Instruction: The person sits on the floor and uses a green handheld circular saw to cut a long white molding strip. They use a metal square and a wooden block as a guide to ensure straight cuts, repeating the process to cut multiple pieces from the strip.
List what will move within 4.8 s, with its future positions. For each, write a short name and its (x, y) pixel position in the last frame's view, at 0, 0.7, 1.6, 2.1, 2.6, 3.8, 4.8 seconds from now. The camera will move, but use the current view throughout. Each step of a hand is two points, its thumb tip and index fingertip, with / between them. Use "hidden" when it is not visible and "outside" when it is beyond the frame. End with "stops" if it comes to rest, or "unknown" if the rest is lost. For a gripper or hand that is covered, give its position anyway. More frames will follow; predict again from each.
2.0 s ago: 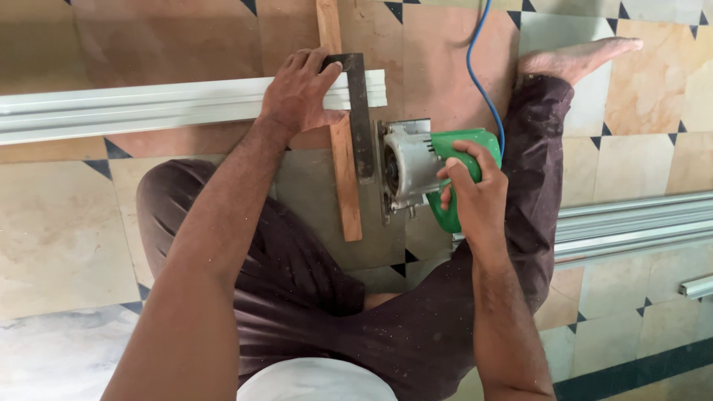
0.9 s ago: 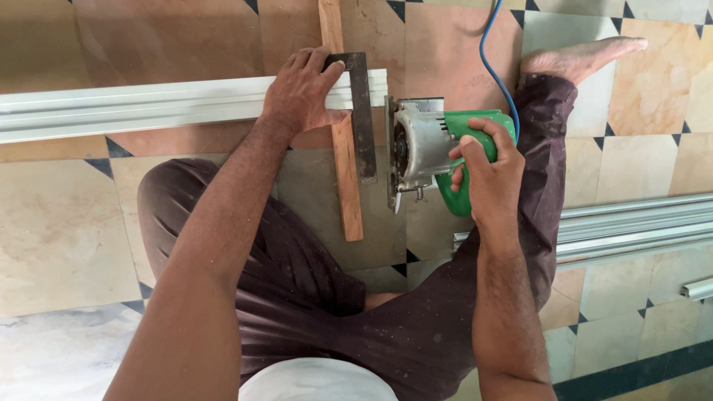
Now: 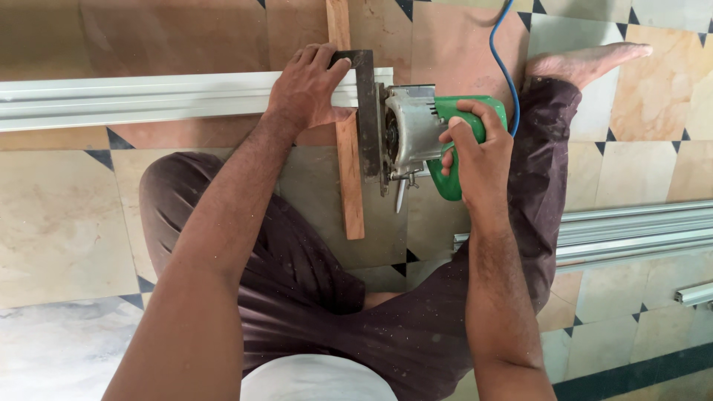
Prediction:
green circular saw: (437, 136) (439, 131) (436, 126) (437, 125) (444, 179) (433, 126) (434, 113)
long white molding strip: (195, 97) (195, 96) (184, 96) (185, 92) (197, 92) (179, 91) (165, 85)
right hand: (455, 122)/(456, 105) (457, 114)/(458, 97) (454, 112)/(454, 95) (455, 112)/(455, 96) (459, 173)/(459, 155) (452, 113)/(453, 97) (452, 97)/(452, 81)

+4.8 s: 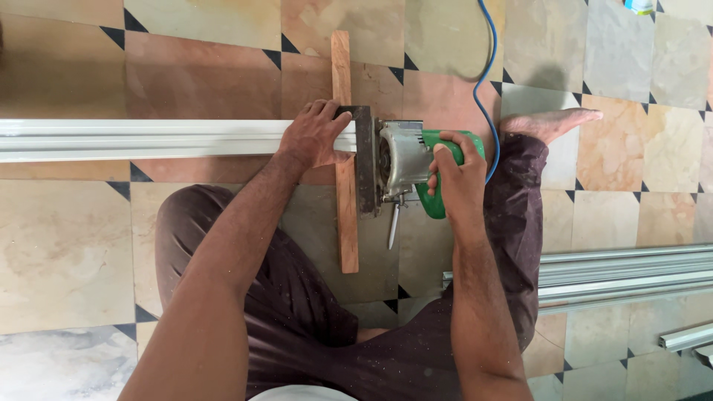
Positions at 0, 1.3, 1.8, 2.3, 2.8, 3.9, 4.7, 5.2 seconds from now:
green circular saw: (423, 162) (421, 82) (448, 119) (450, 146) (458, 154) stops
metal try square: (364, 150) (361, 152) (359, 157) (353, 160) (349, 160) (435, 224) (420, 210) (364, 159)
long white molding strip: (189, 138) (192, 141) (199, 145) (216, 148) (219, 149) (204, 144) (211, 146) (216, 152)
left hand: (346, 158)/(345, 116) (342, 158)/(344, 116) (342, 163)/(342, 123) (337, 165)/(336, 123) (341, 137)/(333, 115) (298, 149)/(310, 122) (330, 148)/(328, 107) (350, 173)/(351, 117)
right hand: (438, 148)/(437, 136) (445, 48)/(445, 34) (504, 123)/(491, 123) (477, 168)/(471, 165) (487, 186)/(469, 179) (417, 236)/(406, 243) (414, 217)/(399, 224) (366, 163)/(355, 180)

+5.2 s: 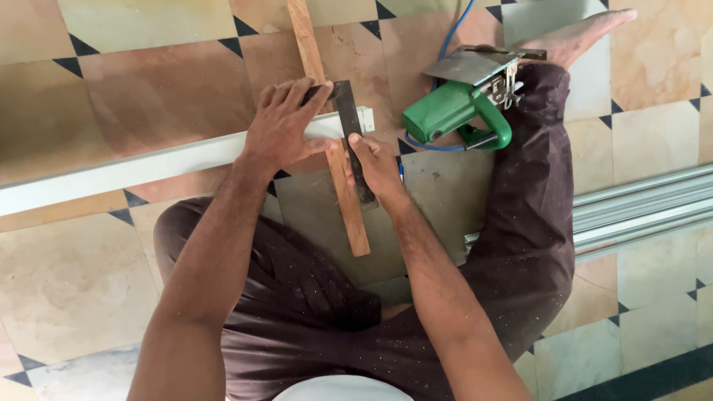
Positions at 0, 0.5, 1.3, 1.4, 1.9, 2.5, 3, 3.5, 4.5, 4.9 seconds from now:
green circular saw: (468, 100) (468, 100) (468, 100) (469, 96) (457, 84) (428, 125) (400, 158) (402, 155) (404, 150) (406, 143)
left hand: (337, 150)/(325, 86) (328, 143)/(332, 94) (331, 140)/(330, 97) stops
right hand: (353, 136)/(347, 155) (350, 143)/(347, 155) (502, 140)/(459, 140) (503, 130)/(468, 129) (501, 106)/(495, 103) (478, 100)/(482, 78) (436, 139)/(437, 117) (433, 132)/(434, 111) (430, 128)/(431, 110) (430, 118)/(431, 101)

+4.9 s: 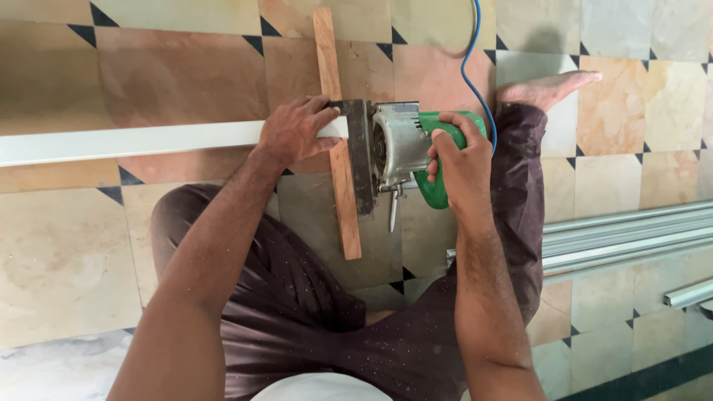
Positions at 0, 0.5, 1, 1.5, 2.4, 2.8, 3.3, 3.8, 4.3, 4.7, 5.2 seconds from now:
green circular saw: (423, 149) (417, 112) (455, 127) (449, 145) (457, 159) stops
metal try square: (359, 149) (358, 148) (355, 150) (350, 160) (366, 207) (412, 203) (420, 201) (397, 165) (353, 131) (354, 137) (356, 138)
long white molding strip: (187, 137) (180, 134) (192, 139) (213, 149) (188, 133) (172, 115) (177, 128) (182, 124) (194, 124) (194, 125) (210, 126)
left hand: (337, 144)/(334, 111) (335, 140)/(334, 108) (334, 143)/(330, 113) (335, 129)/(328, 101) (352, 193)/(342, 175) (290, 127)/(313, 92) (287, 124)/(301, 97) (302, 132)/(305, 88) (330, 133)/(340, 87) (332, 132)/(339, 91) (333, 132)/(340, 93)
right hand: (437, 133)/(437, 118) (435, 90)/(435, 74) (514, 128)/(507, 117) (475, 175)/(473, 164) (378, 237)/(374, 230) (396, 224)/(395, 236) (406, 220)/(398, 230) (398, 184)/(383, 194) (357, 145)/(348, 161) (397, 188)/(384, 188) (460, 178)/(451, 170)

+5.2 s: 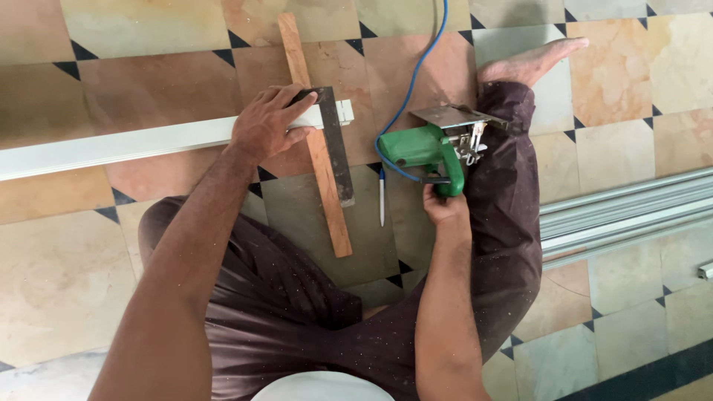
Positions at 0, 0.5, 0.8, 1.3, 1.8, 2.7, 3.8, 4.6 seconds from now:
green circular saw: (437, 145) (432, 110) (422, 126) (378, 146) (365, 143) (364, 140) (369, 129) (434, 90)
long white molding strip: (178, 137) (157, 141) (163, 140) (167, 142) (169, 141) (168, 141) (159, 139) (158, 142)
right hand: (453, 170)/(442, 162) (485, 124)/(479, 120) (479, 105)/(489, 83) (413, 132)/(415, 112) (403, 128)/(405, 111) (402, 123)/(404, 108) (400, 110)/(402, 95) (496, 95)/(485, 92)

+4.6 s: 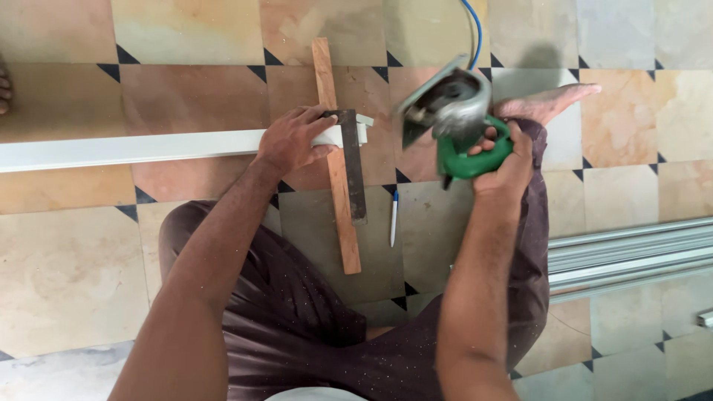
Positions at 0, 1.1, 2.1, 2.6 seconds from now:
green circular saw: (459, 120) (457, 164) stops
metal try square: (352, 157) (340, 159) (351, 223) (352, 210)
small white molding offcut: (365, 120) (365, 120) (362, 102) (535, 304)
left hand: (331, 151)/(333, 118) (327, 132)/(321, 111) (334, 198)/(326, 183) (325, 190)/(316, 175)
right hand: (513, 129)/(503, 125) (437, 225)/(417, 222) (375, 108)/(378, 106) (538, 321)/(524, 281)

